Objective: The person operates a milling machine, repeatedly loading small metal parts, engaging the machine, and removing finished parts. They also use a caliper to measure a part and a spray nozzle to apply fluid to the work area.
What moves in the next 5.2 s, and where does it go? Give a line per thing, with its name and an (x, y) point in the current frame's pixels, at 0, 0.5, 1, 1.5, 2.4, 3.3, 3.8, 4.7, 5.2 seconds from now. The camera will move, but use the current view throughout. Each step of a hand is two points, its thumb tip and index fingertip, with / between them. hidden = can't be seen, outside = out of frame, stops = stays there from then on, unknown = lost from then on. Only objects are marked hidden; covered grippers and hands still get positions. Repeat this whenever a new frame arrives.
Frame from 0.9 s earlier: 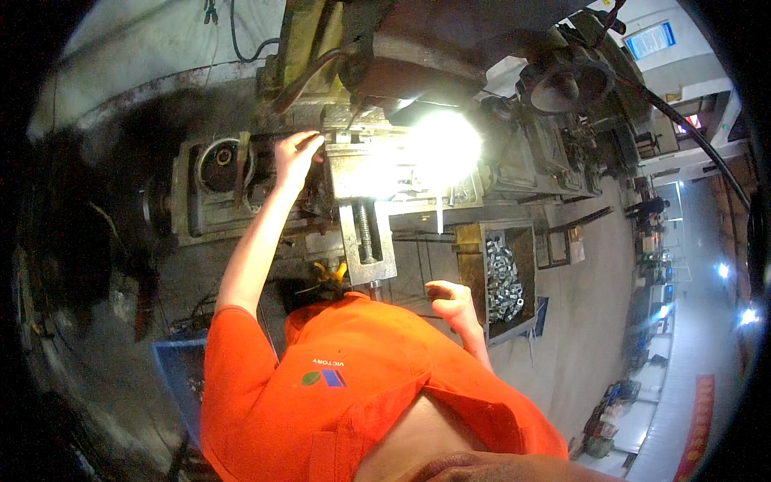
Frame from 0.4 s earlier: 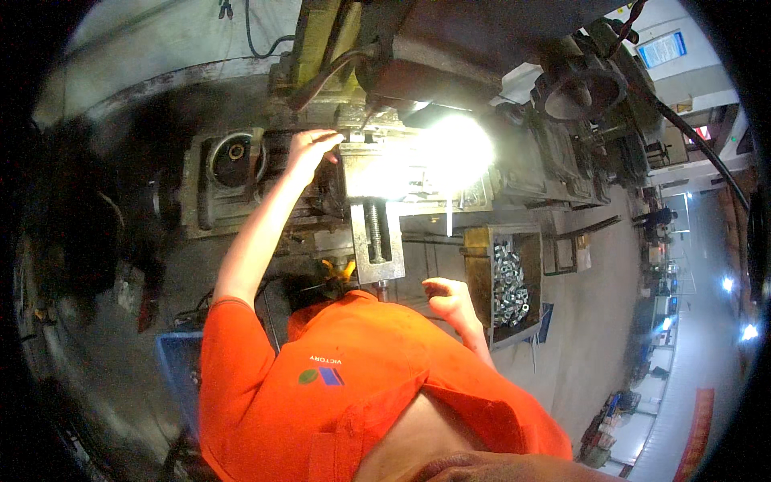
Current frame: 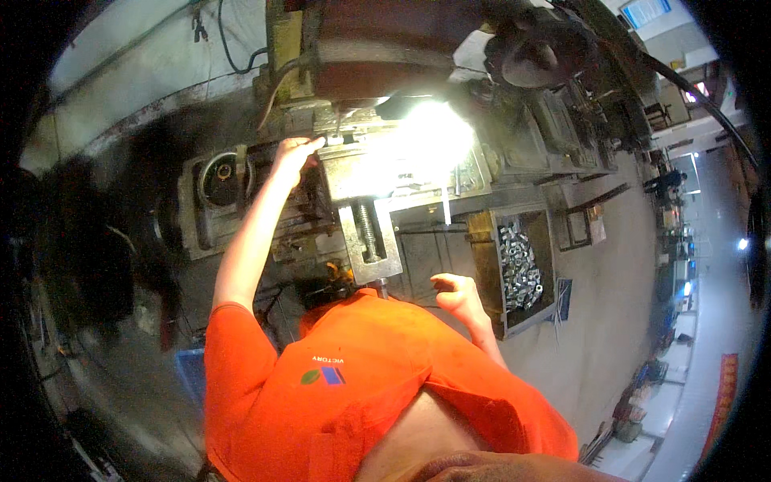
long metal feed lever: (705, 106) (705, 106) (705, 106) (705, 106) (705, 106) hidden hidden (564, 185) (545, 180)
wooden-handled brush: (241, 172) (241, 172) (243, 171) (319, 148) (240, 174) stops
left hand: (323, 138)/(321, 146) (274, 167)/(272, 164) (243, 202)/(233, 184) (291, 168)/(289, 156) (232, 203)/(227, 187) (313, 160)/(315, 135) (322, 160)/(319, 136) (316, 157)/(314, 136) (308, 158)/(308, 137)
right hand: (442, 295)/(436, 280) (454, 291)/(453, 278) (443, 275)/(436, 261) (453, 277)/(447, 264) (451, 278)/(443, 265) unknown

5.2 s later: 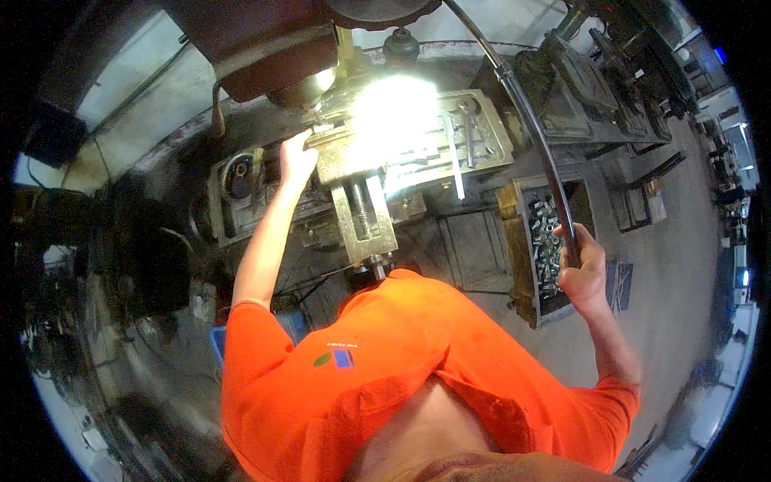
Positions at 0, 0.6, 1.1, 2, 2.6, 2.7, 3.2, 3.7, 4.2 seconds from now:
long metal feed lever: (534, 130) (518, 123) (510, 122) (474, 130) (498, 122) (495, 120) (491, 118) (468, 110) (491, 109)
left hand: (311, 148)/(310, 129) (305, 293)/(312, 288) (324, 320)/(325, 318) (327, 283)/(327, 285) (326, 308)/(330, 304) (324, 308)/(329, 302) (317, 302)/(320, 299) (294, 263)/(295, 253) (303, 130)/(306, 132)
right hand: (564, 267)/(558, 236) (553, 260)/(546, 229) (545, 259)/(538, 225) (525, 254)/(521, 220) (528, 243)/(522, 216) (528, 246)/(521, 213) (520, 243)/(516, 212) (487, 206)/(486, 187) (510, 225)/(510, 202)

